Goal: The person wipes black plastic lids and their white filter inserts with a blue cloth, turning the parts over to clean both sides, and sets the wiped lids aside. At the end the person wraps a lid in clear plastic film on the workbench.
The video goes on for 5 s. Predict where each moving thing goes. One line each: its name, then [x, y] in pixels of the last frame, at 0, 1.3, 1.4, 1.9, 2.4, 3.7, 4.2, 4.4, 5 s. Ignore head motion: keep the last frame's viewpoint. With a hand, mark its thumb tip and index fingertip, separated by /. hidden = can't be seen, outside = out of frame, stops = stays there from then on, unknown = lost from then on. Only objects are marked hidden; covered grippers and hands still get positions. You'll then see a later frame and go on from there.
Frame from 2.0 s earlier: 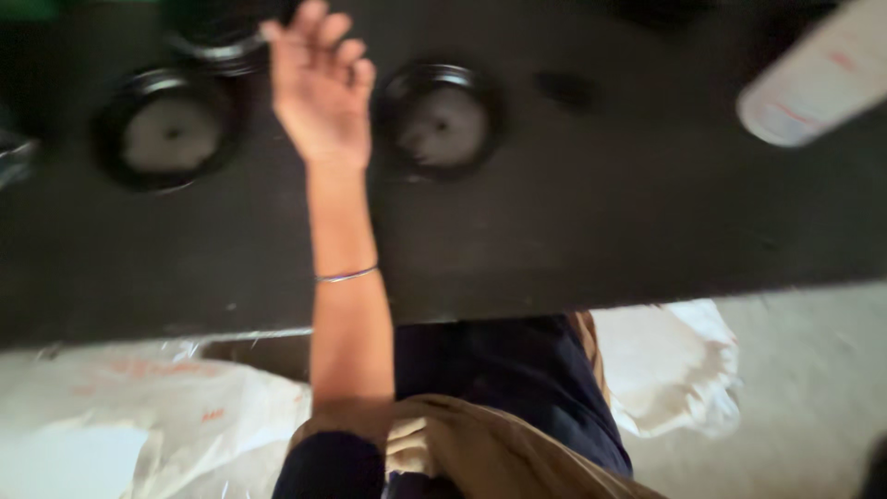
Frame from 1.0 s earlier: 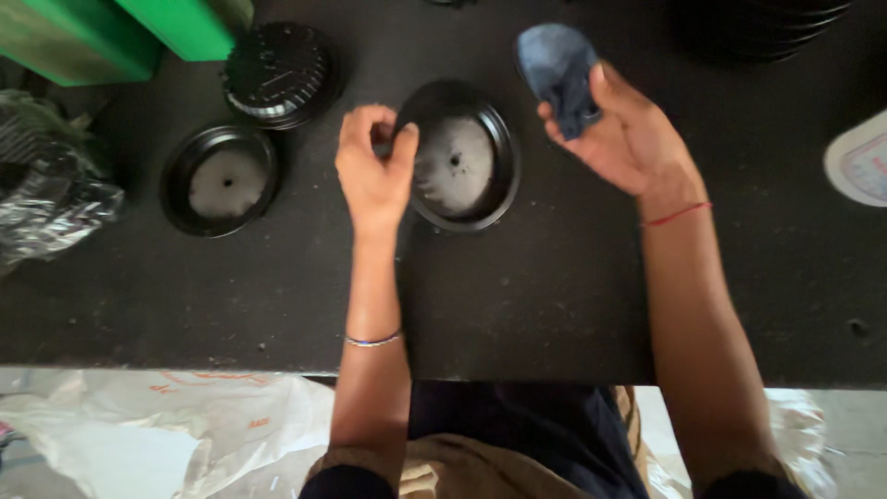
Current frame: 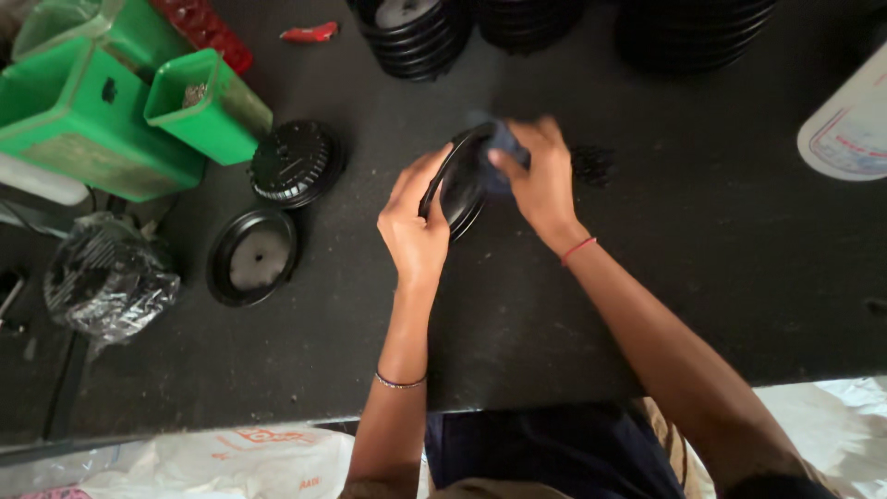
black round plastic lid: [459, 184] [446, 218] [432, 229] [434, 230] [441, 235] [428, 184] [404, 185] [403, 185] [443, 214]
blue cloth: [499, 150] [448, 153] [420, 160] [412, 164] [486, 194] [456, 248] [678, 124] [728, 98] [738, 120]
left hand: [436, 189]/[443, 144] [438, 202]/[412, 164] [430, 199]/[411, 175] [422, 198]/[411, 183] [430, 217]/[410, 196] [396, 190]/[379, 184] [373, 180]/[361, 174] [364, 178]/[358, 170] [407, 191]/[416, 173]
right hand: [490, 160]/[498, 126] [467, 171]/[468, 145] [454, 180]/[447, 153] [449, 186]/[438, 158] [474, 187]/[487, 167] [462, 237]/[449, 242] [666, 134]/[701, 106] [720, 133]/[741, 88] [570, 191]/[558, 182]

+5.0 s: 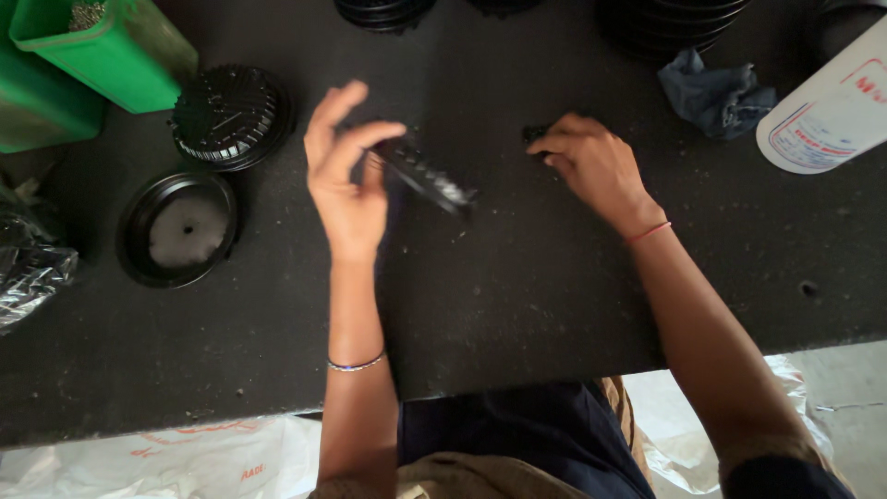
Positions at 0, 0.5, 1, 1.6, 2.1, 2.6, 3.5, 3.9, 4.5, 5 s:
black round plastic lid: [423, 175] [388, 185] [393, 190] [389, 189] [389, 189] [391, 186] [389, 185] [392, 190] [388, 182] outside
left hand: [379, 147]/[392, 124] [303, 137]/[318, 119] [334, 152]/[329, 136] [335, 148]/[327, 131] [336, 147]/[327, 131] [332, 146]/[322, 128] [340, 137]/[314, 108] [332, 150]/[308, 128] [347, 137]/[343, 117] outside
right hand: [547, 158]/[535, 148] [549, 152]/[541, 144] [405, 180]/[398, 170] [394, 184]/[386, 170] [397, 182]/[384, 171] [403, 168]/[394, 103] [414, 187]/[388, 92] [409, 160]/[417, 83] [465, 142]/[462, 137] [456, 152]/[455, 151]

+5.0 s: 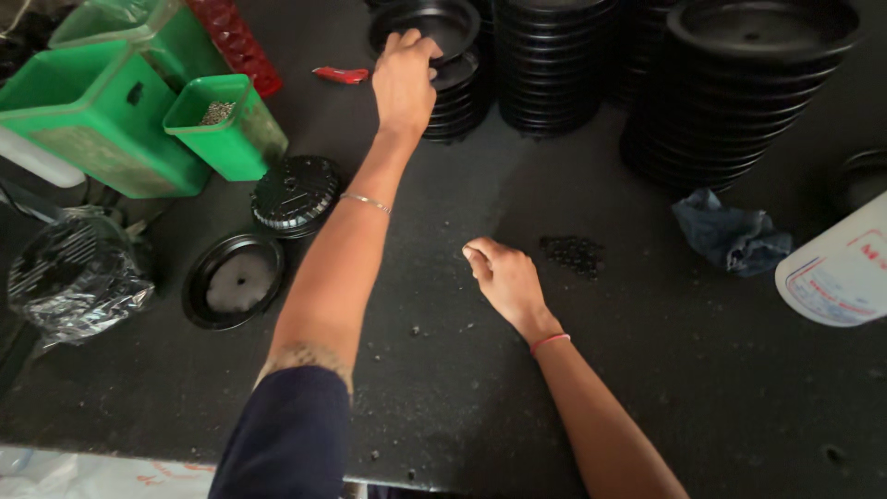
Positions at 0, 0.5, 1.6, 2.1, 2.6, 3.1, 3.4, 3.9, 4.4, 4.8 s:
black round plastic lid: [424, 28] [441, 42] hidden hidden hidden hidden hidden hidden hidden hidden
black round plastic lid: [234, 280] [234, 280] [239, 275] [393, 282] [407, 283] [407, 283] [407, 283] [407, 283] [407, 283] [421, 267]
blue cloth: [730, 233] [730, 233] [730, 233] [730, 233] [719, 216] [480, 235] [464, 237] [436, 266] [526, 221] [540, 229]
left hand: [426, 65]/[439, 47] [445, 79]/[461, 53] [282, 300]/[271, 285] [455, 309]/[444, 289] [473, 254]/[471, 241] [455, 232]/[469, 229] [443, 230]/[449, 240] [415, 230]/[425, 230] [389, 218]/[378, 218] [389, 249]/[375, 239]
right hand: [469, 251]/[469, 250] [471, 251]/[472, 250] [480, 244]/[480, 242] [579, 211]/[580, 204] [719, 223]/[740, 204] [522, 224]/[511, 225] [502, 232]/[510, 211] [457, 264]/[454, 254] [516, 242]/[539, 215] [539, 220]/[554, 207]

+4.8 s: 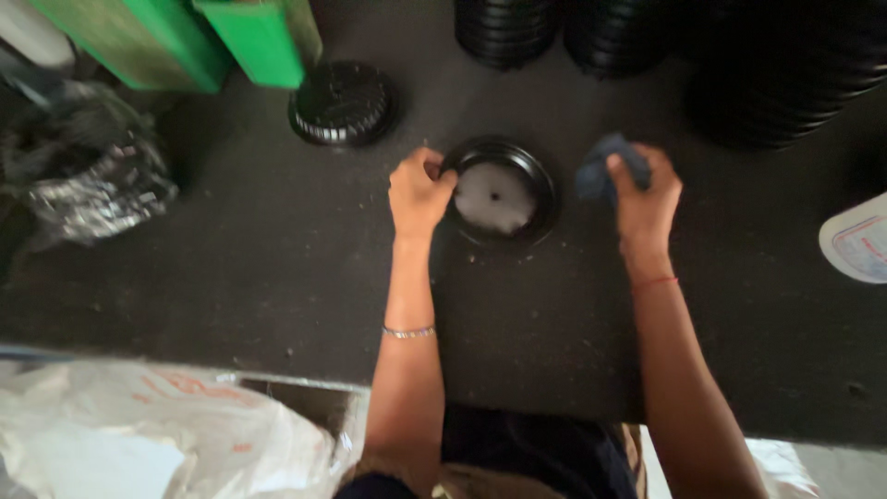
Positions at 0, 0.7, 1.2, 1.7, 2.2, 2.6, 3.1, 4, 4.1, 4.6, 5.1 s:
black round plastic lid: [496, 191] [517, 177] [521, 175] [526, 176] [512, 187] [522, 181] [531, 178] [505, 188] [498, 196] [510, 180] [520, 178]
blue cloth: [610, 168] [567, 157] [560, 180] [564, 137] [544, 119] [570, 149] [560, 178] [534, 124] [502, 124] [557, 175] [560, 130]
left hand: [452, 174]/[438, 162] [479, 149]/[486, 118] [485, 148]/[494, 119] [488, 153]/[502, 119] [501, 162]/[494, 127] [501, 159]/[494, 130] [507, 158]/[500, 128] [502, 173]/[487, 142] [492, 167]/[481, 141] [501, 161]/[487, 133] [508, 161]/[495, 133]
right hand: [610, 159]/[625, 148] [545, 161]/[565, 133] [540, 171]/[559, 157] [540, 155]/[558, 134] [539, 152]/[547, 119] [544, 158]/[556, 137] [546, 163]/[562, 151] [535, 150]/[531, 120] [511, 161]/[499, 125] [536, 167]/[553, 155] [537, 150]/[549, 129]

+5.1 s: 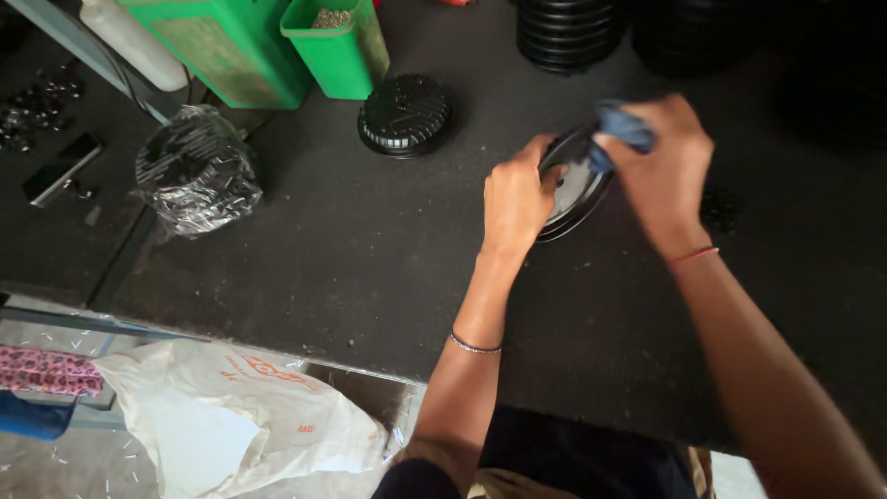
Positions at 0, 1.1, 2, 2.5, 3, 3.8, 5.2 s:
black round plastic lid: [574, 183] [548, 201] [545, 199] [541, 137] [506, 127] [524, 126] [524, 159]
blue cloth: [619, 133] [571, 134] [565, 129] [533, 228] [721, 227] hidden outside
left hand: [563, 166]/[550, 138] [558, 180]/[543, 149] [545, 170]/[529, 149] [520, 139]/[502, 129] [479, 129]/[466, 121] [439, 156]/[482, 124] [465, 129]/[490, 146]
right hand: [594, 154]/[609, 132] [581, 167]/[575, 138] [572, 160]/[571, 130] [525, 239]/[524, 213] [720, 240]/[729, 211] [856, 233]/outside [658, 186]/[668, 180]

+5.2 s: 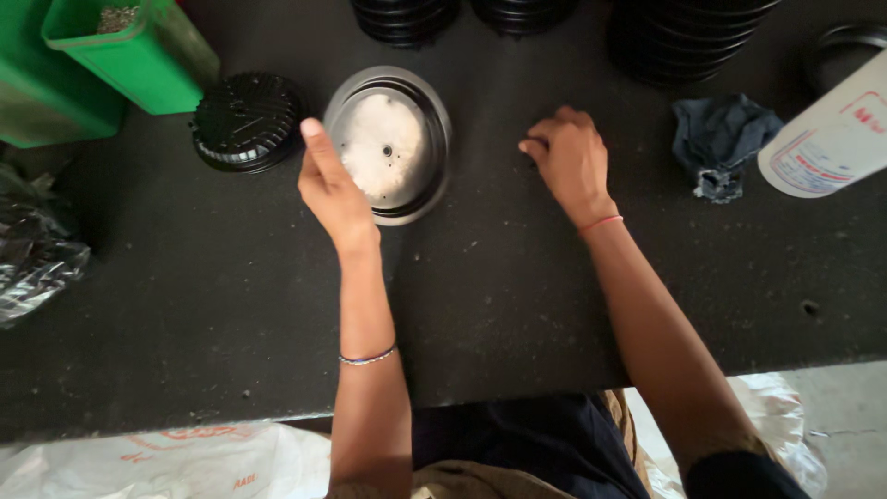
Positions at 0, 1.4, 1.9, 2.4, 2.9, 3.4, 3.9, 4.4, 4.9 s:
black round plastic lid: [387, 146] [406, 183] stops
left hand: [309, 128]/[350, 138] [360, 141]/[363, 120] [360, 143]/[364, 123] [361, 144]/[364, 125] [361, 143]/[364, 123] [361, 142]/[363, 121] [360, 143]/[362, 123] [360, 144]/[360, 123] [363, 144]/[350, 118]
right hand: [527, 145]/[533, 137] [416, 178]/[410, 166] [413, 181]/[404, 171] [411, 183]/[403, 171] [423, 166]/[414, 156] [416, 176]/[408, 168] [420, 154]/[411, 136] [423, 178]/[393, 107] [420, 183]/[383, 115]

